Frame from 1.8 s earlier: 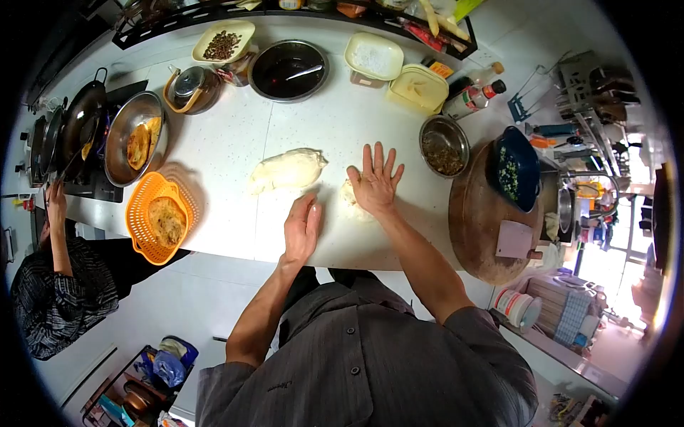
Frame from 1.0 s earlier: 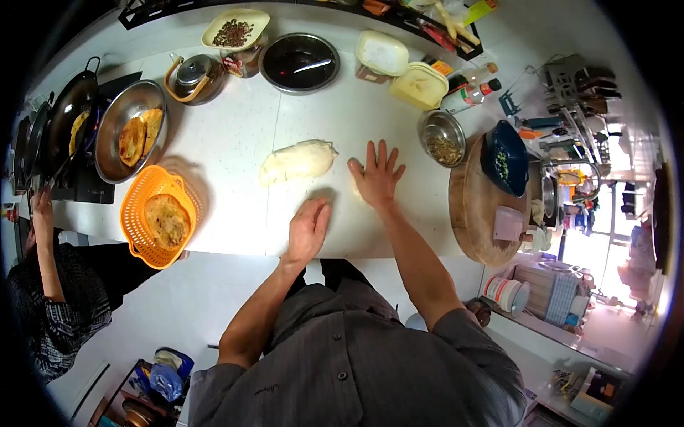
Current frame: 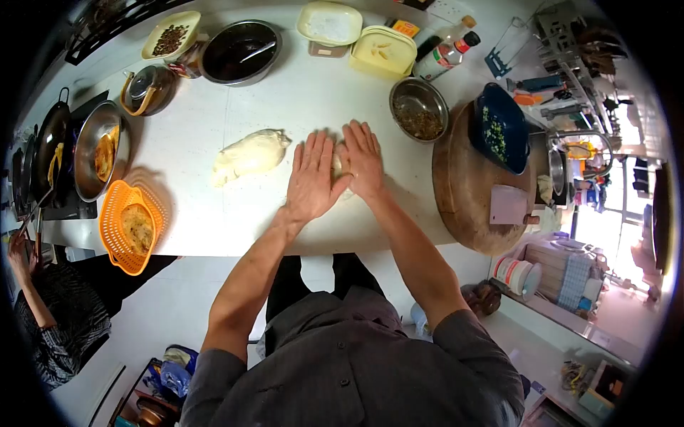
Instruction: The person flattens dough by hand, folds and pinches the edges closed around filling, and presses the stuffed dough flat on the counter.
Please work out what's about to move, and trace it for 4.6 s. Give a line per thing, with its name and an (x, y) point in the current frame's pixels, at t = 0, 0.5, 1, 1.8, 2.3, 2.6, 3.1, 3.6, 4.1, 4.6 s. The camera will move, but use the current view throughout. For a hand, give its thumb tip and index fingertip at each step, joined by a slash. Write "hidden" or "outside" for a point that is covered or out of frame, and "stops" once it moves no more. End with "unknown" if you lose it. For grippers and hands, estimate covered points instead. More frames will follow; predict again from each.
left hand: (352, 180)/(331, 140) (367, 172)/(358, 140) (369, 170)/(357, 138) (350, 223)/(339, 173) (336, 194)/(317, 159) (325, 167)/(324, 149) (328, 160)/(322, 136) (318, 168)/(317, 153) (329, 184)/(322, 151) (339, 194)/(324, 153)
right hand: (342, 149)/(349, 128) (372, 148)/(377, 132) (374, 148)/(376, 134) (341, 214)/(346, 172) (342, 182)/(346, 150) (337, 161)/(333, 143) (336, 156)/(327, 132) (345, 157)/(338, 139) (333, 186)/(331, 151) (341, 189)/(344, 145)

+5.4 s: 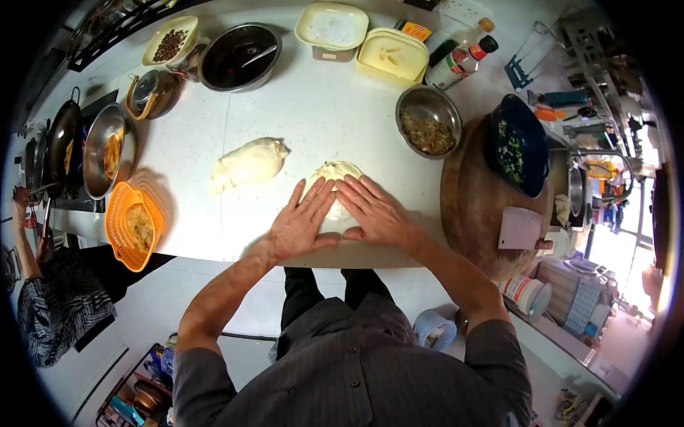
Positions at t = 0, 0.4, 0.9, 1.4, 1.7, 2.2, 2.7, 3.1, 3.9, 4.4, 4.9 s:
round stuffed dough: (337, 190) (338, 187) (336, 190) (335, 191) (336, 193) (334, 193) (334, 199) (334, 209) (336, 220) (335, 219) (332, 184)
right hand: (346, 237)/(341, 192) (348, 251)/(343, 208) (345, 246)/(344, 197) (352, 176)/(344, 156) (335, 171)/(339, 162) (330, 183)/(333, 167) (330, 196)/(328, 185) (328, 207)/(328, 190) (337, 217)/(332, 205) (340, 230)/(323, 216) (366, 199)/(362, 182)

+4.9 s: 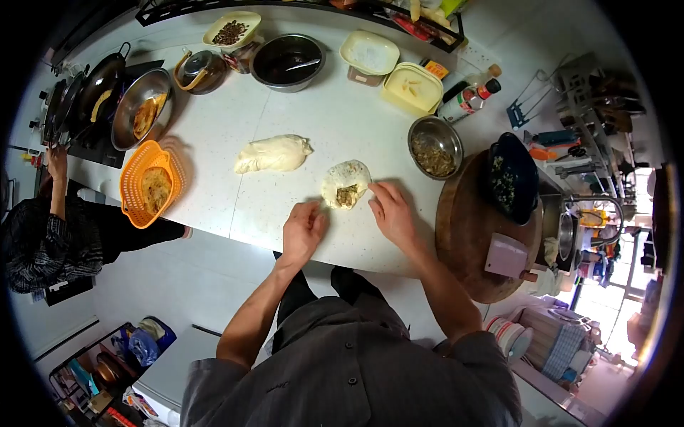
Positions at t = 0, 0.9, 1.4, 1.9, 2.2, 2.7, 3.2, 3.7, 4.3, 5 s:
round stuffed dough: (345, 185) (345, 179) (345, 176) (343, 179) (343, 178) (347, 177) (346, 176) (345, 173) (343, 167) (346, 167)
left hand: (319, 214)/(316, 203) (344, 208)/(346, 200) (338, 194)/(336, 180) (338, 197)/(338, 188) (339, 202)/(340, 192) (338, 188)/(332, 166) (339, 182)/(330, 168) (339, 193)/(335, 178) (332, 183)/(333, 171) (339, 170)/(340, 164)
right hand: (373, 203)/(371, 187) (353, 208)/(353, 200) (350, 190)/(354, 182) (350, 190)/(350, 185) (351, 178)/(355, 162) (357, 178)/(358, 172) (349, 199)/(350, 175) (354, 183)/(356, 175) (348, 187)/(347, 175) (351, 183)/(349, 174)

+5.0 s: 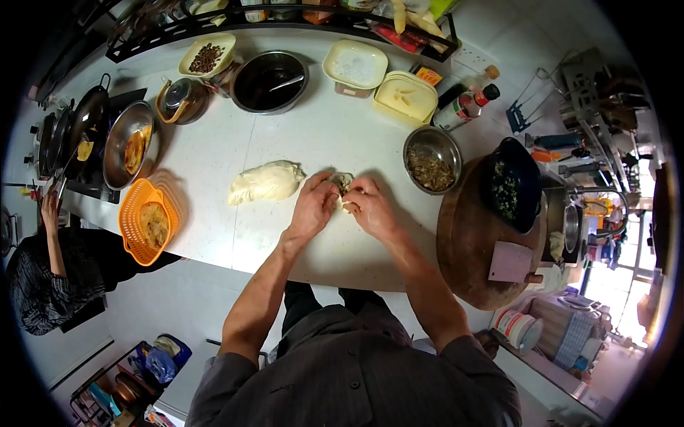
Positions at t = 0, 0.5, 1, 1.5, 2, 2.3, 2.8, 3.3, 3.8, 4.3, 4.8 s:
left hand: (334, 195)/(334, 189) (331, 189)/(329, 182) (331, 190)/(328, 180) (338, 200)/(334, 186) (336, 201)/(332, 195) (327, 205)/(327, 186) (343, 231)/(344, 204) (349, 210)/(342, 185) (278, 207)/(262, 174) (292, 198)/(280, 160) (292, 194)/(291, 175)
right hand: (347, 206)/(345, 197) (345, 190)/(347, 180) (353, 181)/(356, 177) (354, 196)/(362, 174) (342, 206)/(347, 182) (353, 216)/(358, 191) (351, 227)/(350, 210) (355, 206)/(357, 194) (289, 185)/(290, 159) (285, 187)/(287, 171) (287, 188)/(291, 176)

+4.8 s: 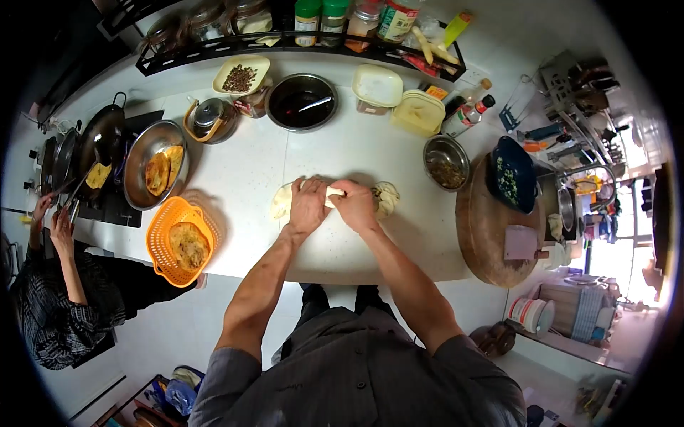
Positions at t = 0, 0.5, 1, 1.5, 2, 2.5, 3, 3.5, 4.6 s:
small piece of dough: hidden hidden (336, 269) (379, 254) (408, 246) (402, 246) (403, 247) (401, 249) (425, 250)
left hand: (331, 204)/(330, 186) (329, 205)/(330, 188) (332, 215)/(328, 183) (372, 242)/(382, 245) (386, 256)/(387, 252) (384, 263)/(387, 261) (376, 266)/(379, 267) (389, 244)/(389, 229) (418, 247)/(418, 239)
right hand: (331, 197)/(332, 186) (329, 201)/(329, 189) (335, 270)/(327, 259) (385, 261)/(380, 255) (438, 243)/(438, 233) (417, 221)/(419, 210) (419, 231)/(424, 228) (402, 248)/(406, 238) (434, 239)/(425, 234)

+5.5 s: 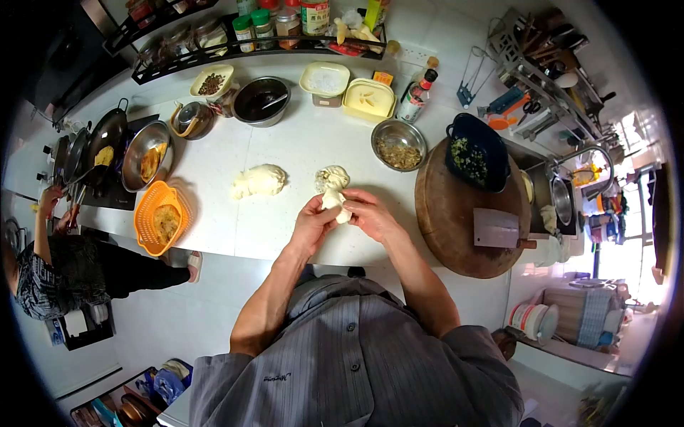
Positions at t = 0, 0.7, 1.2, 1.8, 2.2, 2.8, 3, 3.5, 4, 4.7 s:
small piece of dough: (336, 205) (332, 207) (326, 208) (315, 204) (305, 214) (323, 199) (320, 167) (323, 171) stops
left hand: (332, 203)/(336, 197) (320, 200)/(329, 199) (323, 212)/(326, 198) (311, 218)/(314, 191) (293, 202)/(302, 201) (311, 196)/(315, 194) (307, 170)/(314, 168) (306, 185)/(312, 178) (307, 186)/(310, 181) (325, 191)/(316, 177)
right hand: (346, 204)/(340, 193) (350, 191)/(342, 190) (333, 207)/(328, 193) (328, 206)/(328, 192) (317, 204)/(313, 197) (331, 194)/(327, 191) (334, 165)/(328, 163) (336, 189)/(327, 183) (334, 205)/(327, 196) (338, 190)/(333, 176)

